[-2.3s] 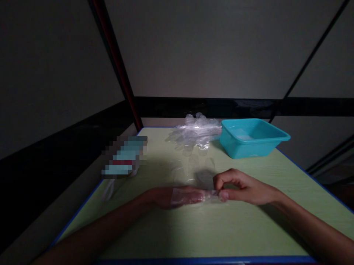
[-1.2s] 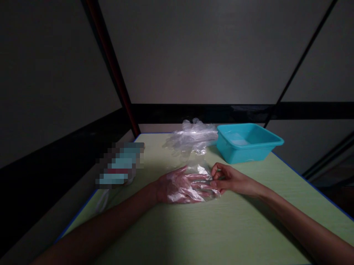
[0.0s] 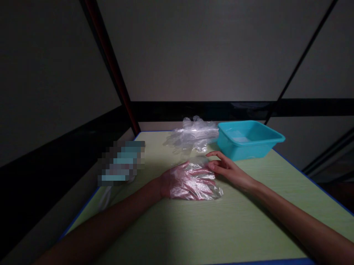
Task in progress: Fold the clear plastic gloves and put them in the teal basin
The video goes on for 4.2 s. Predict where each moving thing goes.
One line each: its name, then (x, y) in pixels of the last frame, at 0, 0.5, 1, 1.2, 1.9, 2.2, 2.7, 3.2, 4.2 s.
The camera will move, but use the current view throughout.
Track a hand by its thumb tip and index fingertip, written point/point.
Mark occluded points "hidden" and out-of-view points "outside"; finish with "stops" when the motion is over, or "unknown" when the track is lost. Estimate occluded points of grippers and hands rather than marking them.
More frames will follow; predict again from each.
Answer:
left hand: (193, 162)/(211, 172) (192, 160)/(210, 173) (190, 159)/(210, 168) (191, 159)/(209, 168) (194, 165)/(211, 174) (193, 166)/(210, 175) (190, 164)/(209, 178) (189, 163)/(199, 167) (192, 165)/(194, 166)
right hand: (210, 166)/(208, 158) (207, 170)/(202, 162) (207, 172)/(204, 160) (208, 168)/(204, 154) (170, 165)/(165, 161) (173, 169)/(162, 156) (175, 172)/(162, 156) (179, 170)/(166, 155) (184, 169)/(174, 162)

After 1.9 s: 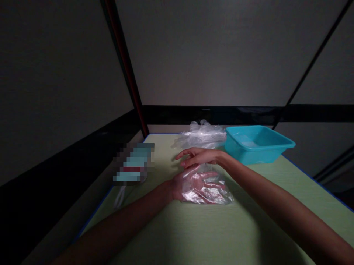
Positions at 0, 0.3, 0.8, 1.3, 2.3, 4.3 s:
clear plastic glove: (205, 185) (205, 186) (205, 187) (205, 186) (203, 186) (204, 194)
left hand: (204, 167)/(221, 178) (204, 168)/(220, 178) (200, 166)/(219, 181) (200, 166)/(210, 170) (202, 167)/(204, 169) unknown
right hand: (180, 167)/(175, 163) (185, 171)/(173, 158) (188, 174)/(175, 158) (192, 172)/(179, 157) (196, 171)/(186, 164) (226, 227)/(212, 221)

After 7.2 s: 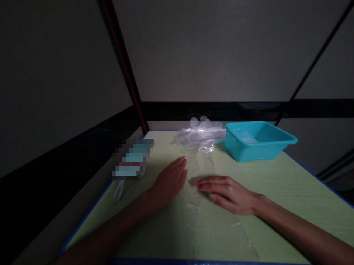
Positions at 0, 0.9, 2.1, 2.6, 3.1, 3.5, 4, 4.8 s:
clear plastic glove: (206, 206) (206, 207) (212, 205) (213, 203) (215, 209) (212, 210) (211, 209) (213, 195)
left hand: (186, 171)/(188, 161) (189, 177)/(188, 161) (202, 201)/(209, 180) (203, 204)/(208, 180) (205, 215)/(212, 185) outside/(219, 229) outside/(221, 241) (197, 199)/(200, 204)
right hand: (210, 199)/(194, 191) (211, 233)/(190, 195) unknown

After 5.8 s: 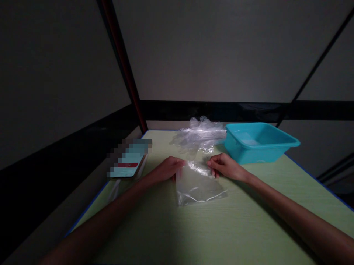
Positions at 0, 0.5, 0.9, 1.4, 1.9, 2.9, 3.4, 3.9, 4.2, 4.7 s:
left hand: (186, 162)/(185, 171) (181, 168)/(179, 151) (183, 172)/(179, 149) (183, 168)/(180, 148) (181, 166)/(179, 148) (188, 180)/(194, 163) (192, 201)/(198, 173) (178, 220)/(193, 174) (180, 203)/(192, 172) (174, 165)/(170, 169)
right hand: (207, 163)/(213, 172) (211, 168)/(211, 169) (212, 167)/(212, 169) (213, 165)/(213, 168) (212, 164)/(212, 168) (208, 180)/(202, 170) (207, 189)/(202, 169) unknown

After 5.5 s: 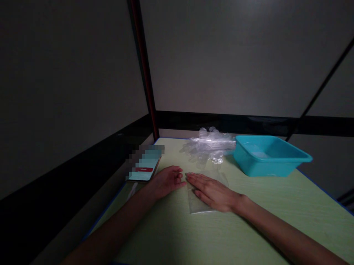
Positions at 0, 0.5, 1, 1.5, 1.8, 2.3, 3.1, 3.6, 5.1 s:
left hand: (180, 170)/(180, 171) (180, 168)/(182, 169) (179, 168)/(181, 168) (180, 169)/(183, 168) (180, 167)/(183, 166) (180, 165)/(185, 165) (182, 170)/(185, 173) (187, 178)/(190, 180) (181, 173)/(183, 168)
right hand: (196, 193)/(185, 179) (196, 192)/(186, 180) (196, 192)/(187, 180) (196, 192)/(187, 179) (198, 191)/(188, 181) (201, 188)/(191, 183) (199, 191)/(190, 185) (199, 191)/(190, 185) (204, 185)/(195, 185)

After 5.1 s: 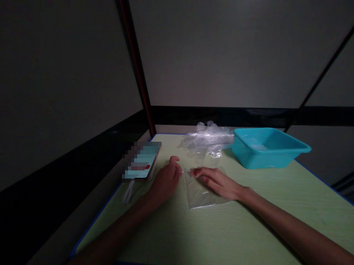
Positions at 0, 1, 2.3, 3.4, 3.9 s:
left hand: (179, 169)/(181, 163) (182, 172)/(186, 161) (205, 201)/(202, 171) (210, 228)/(218, 188) (206, 230)/(217, 190)
right hand: (202, 179)/(193, 180) (201, 206)/(188, 204) (211, 197)/(205, 173) (236, 201)/(244, 209) (235, 201)/(244, 207)

